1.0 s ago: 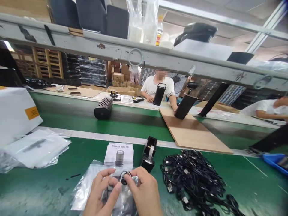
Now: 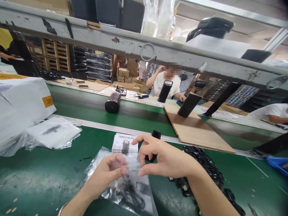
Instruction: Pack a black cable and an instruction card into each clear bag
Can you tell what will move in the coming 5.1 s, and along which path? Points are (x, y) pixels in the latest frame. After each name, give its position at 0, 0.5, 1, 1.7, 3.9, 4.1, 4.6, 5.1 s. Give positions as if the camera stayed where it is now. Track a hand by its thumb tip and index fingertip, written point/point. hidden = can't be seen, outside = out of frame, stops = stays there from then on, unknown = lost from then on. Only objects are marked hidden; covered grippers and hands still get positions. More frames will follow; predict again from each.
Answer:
coiled black cable: (130, 193) (135, 176) (126, 182) (132, 180) hidden hidden hidden hidden
clear plastic bag: (131, 187) (131, 180) (130, 179) (133, 178) hidden hidden hidden hidden
white instruction card: (132, 186) (133, 174) (131, 175) (134, 173) hidden hidden hidden hidden
white instruction card: (125, 145) (125, 145) (125, 145) (125, 145) (125, 143) (125, 144) (120, 160) (159, 183)
left hand: (128, 168)/(125, 165) (131, 160)/(129, 158) (125, 153)/(126, 154) (133, 159)/(129, 168) (94, 198)/(99, 191) (118, 198)/(125, 185) (112, 161)/(118, 157) (129, 177)/(127, 177)
right hand: (140, 175)/(143, 171) (147, 152)/(142, 159) (143, 160)/(142, 165) (156, 153)/(154, 147) (126, 150)/(126, 146) (125, 152)/(125, 146) (124, 171)/(124, 158) (168, 189)/(165, 186)

